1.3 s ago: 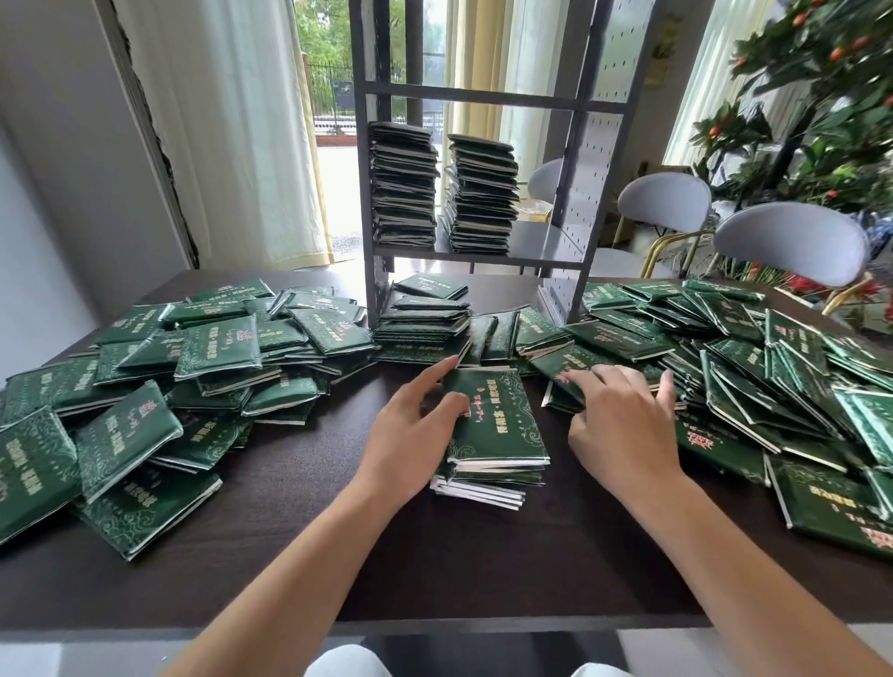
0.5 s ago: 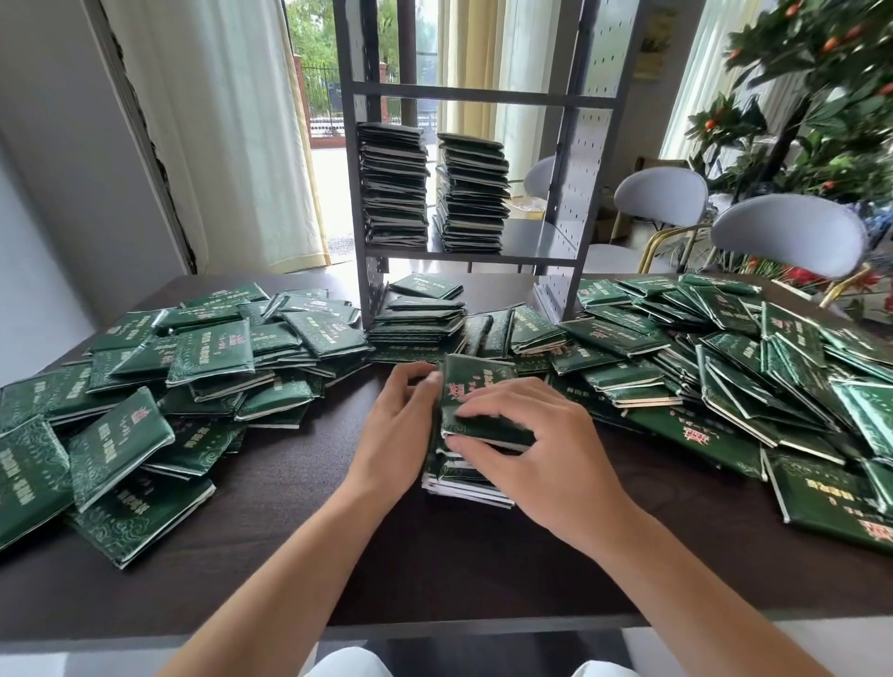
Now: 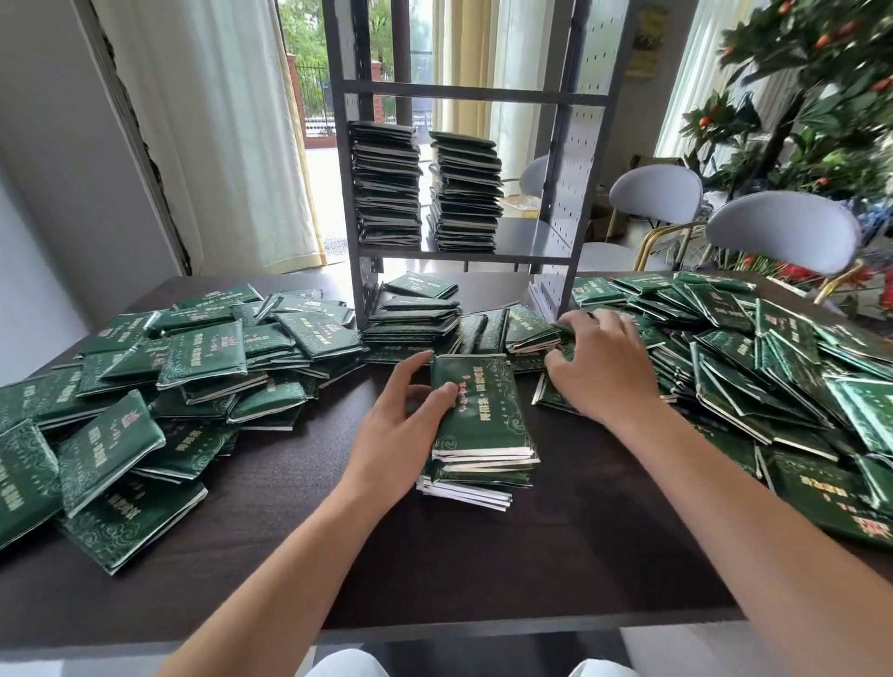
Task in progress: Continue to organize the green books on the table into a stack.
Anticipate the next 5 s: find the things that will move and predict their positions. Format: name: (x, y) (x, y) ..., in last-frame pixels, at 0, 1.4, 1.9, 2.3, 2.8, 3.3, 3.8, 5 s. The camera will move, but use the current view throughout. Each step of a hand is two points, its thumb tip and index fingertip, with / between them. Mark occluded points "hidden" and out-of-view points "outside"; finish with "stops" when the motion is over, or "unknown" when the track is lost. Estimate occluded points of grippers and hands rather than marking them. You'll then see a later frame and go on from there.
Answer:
green book with gold lettering: (572, 334) (472, 383) (478, 400) (477, 405) (477, 408) (477, 408) (477, 408) hidden
green book with gold lettering: (565, 354) (565, 354) (565, 354) (565, 354) (536, 349) (537, 351) (476, 371) (485, 390)
left hand: (455, 384)/(442, 351) (448, 385)/(448, 357) (454, 386)/(469, 384) (449, 393)/(438, 346) (452, 389)/(438, 343) (462, 385)/(438, 341) (451, 384)/(440, 342) (459, 384)/(444, 324)
right hand: (555, 352)/(565, 317) (475, 424)/(455, 399) (508, 378)/(511, 341) (488, 407)/(503, 372) (548, 375)/(541, 343) (553, 362)/(546, 345) (510, 393)/(477, 379) (527, 360)/(511, 351)

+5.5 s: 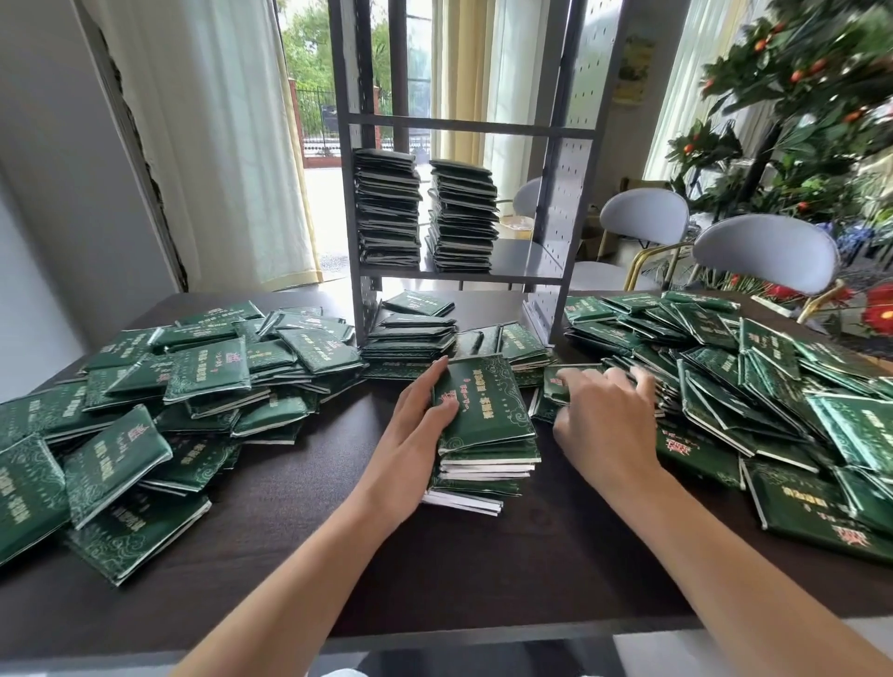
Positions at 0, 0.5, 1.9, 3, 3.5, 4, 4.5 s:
green book with gold lettering: (569, 381) (522, 375) (481, 394) (486, 395) hidden hidden hidden
green book with gold lettering: hidden hidden (599, 393) (519, 346) (462, 374) (472, 391) (491, 396)
left hand: (458, 399)/(452, 355) (457, 393)/(449, 353) (465, 412)/(451, 335) (459, 397)/(463, 358) (432, 373)/(446, 361) (454, 381)/(417, 332) (466, 395)/(445, 342)
right hand: (577, 412)/(561, 384) (506, 373)/(490, 346) (503, 396)/(485, 372) (535, 354)/(511, 324) (481, 415)/(441, 397) (490, 387)/(492, 343) (529, 385)/(504, 364)

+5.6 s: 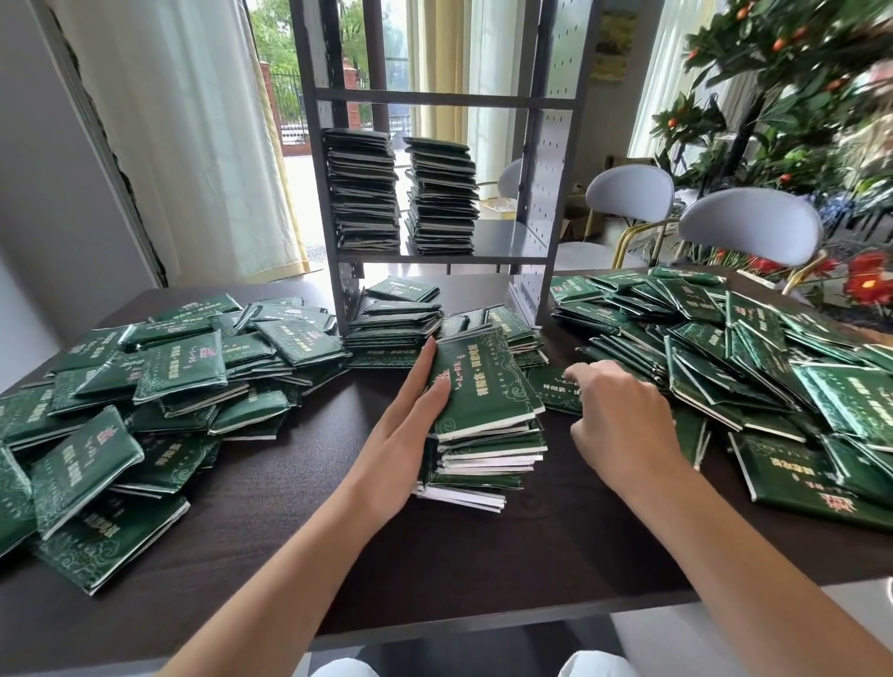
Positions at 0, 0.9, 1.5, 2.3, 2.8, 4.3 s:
green book with gold lettering: (678, 430) (571, 484) (565, 403) (487, 384) (473, 386) (475, 376)
left hand: (451, 378)/(435, 329) (440, 385)/(436, 339) (441, 382)/(434, 328) (459, 380)/(434, 323) (425, 361)/(438, 331) (428, 368)/(432, 331)
right hand: (596, 411)/(569, 370) (551, 433)/(542, 410) (574, 372)/(559, 352) (515, 319)/(511, 303) (480, 350)/(460, 366) (552, 419)/(532, 380)

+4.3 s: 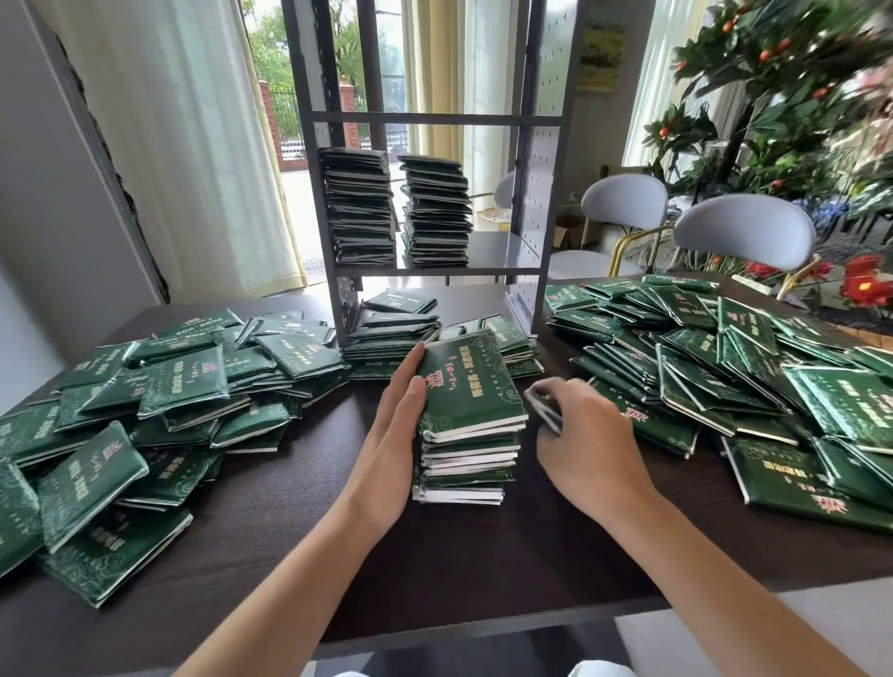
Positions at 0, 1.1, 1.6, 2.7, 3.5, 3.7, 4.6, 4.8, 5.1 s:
green book with gold lettering: (544, 410) (454, 367) (449, 370) (455, 370) (455, 370) (455, 370) hidden hidden hidden
green book with gold lettering: (301, 355) (301, 355) (301, 355) (307, 361) (431, 347) (439, 348) (418, 348) (392, 355) (393, 356)
left hand: (424, 379)/(428, 343) (427, 379)/(429, 338) (417, 374)/(410, 331) (317, 386)/(318, 372) (402, 383)/(439, 341) (427, 387)/(450, 347) (423, 395)/(430, 327) (403, 401)/(407, 330) (407, 404)/(408, 332)
right hand: (548, 426)/(527, 388) (486, 358)/(448, 350) (482, 374)/(456, 350) (464, 354)/(449, 346) (471, 351)/(460, 349) (472, 362)/(445, 367) (452, 354)/(414, 385) (431, 353)/(394, 389) (413, 356)/(406, 352)

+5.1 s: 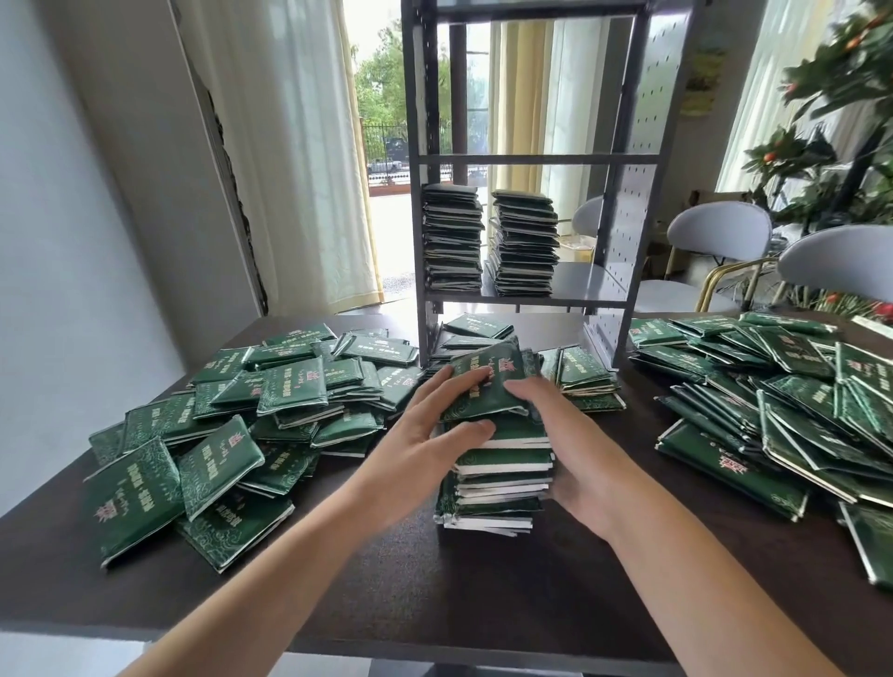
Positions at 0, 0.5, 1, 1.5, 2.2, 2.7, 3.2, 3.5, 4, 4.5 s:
green book with gold lettering: (347, 427) (346, 429) (344, 430) (389, 391) (476, 379) (474, 386) (482, 391) (489, 394) (482, 390) (489, 388)
left hand: (496, 428)/(499, 360) (404, 399)/(408, 372) (340, 438)/(369, 415) (375, 389)/(385, 361) (474, 403)/(489, 375) (463, 382)/(437, 344) (470, 388)/(438, 351) (492, 394)/(455, 353) (450, 378)/(439, 357) (316, 423)/(326, 380)
right hand: (501, 382)/(491, 377) (505, 403)/(495, 396) (494, 403)/(488, 386) (494, 403)/(511, 376) (486, 400)/(505, 377) (475, 396)/(484, 380) (520, 361)/(531, 340) (501, 366)/(500, 359) (482, 392)/(496, 358) (490, 393)/(511, 357)

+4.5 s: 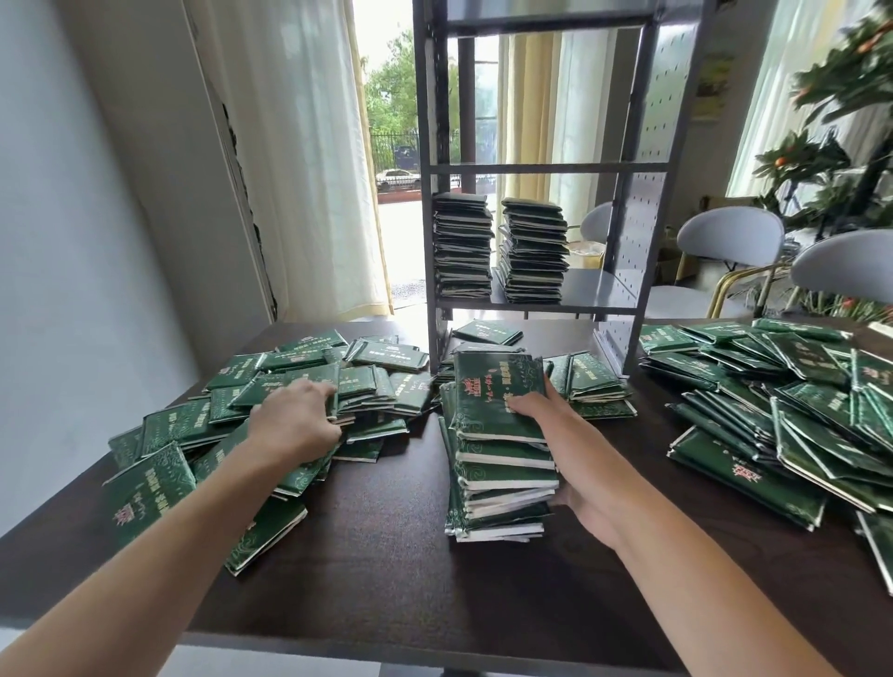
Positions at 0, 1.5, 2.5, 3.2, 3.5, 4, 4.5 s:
green book with gold lettering: (314, 384) (500, 376) (508, 383) (510, 383) (510, 383) (510, 383) hidden
green book with gold lettering: (357, 381) (357, 381) (357, 381) (365, 381) (407, 387) (500, 319) (527, 367)
left hand: (328, 428)/(338, 385) (490, 367)/(459, 349) (495, 390)/(507, 416) (370, 409)/(374, 382) (376, 413)/(409, 392) (461, 330)/(486, 308) (492, 349)/(503, 338)
right hand: (501, 399)/(521, 363) (531, 353)/(520, 365) (536, 372)/(494, 408) (539, 382)/(499, 417) (542, 385)/(505, 422) (545, 382)/(506, 418) (549, 344)/(506, 390)

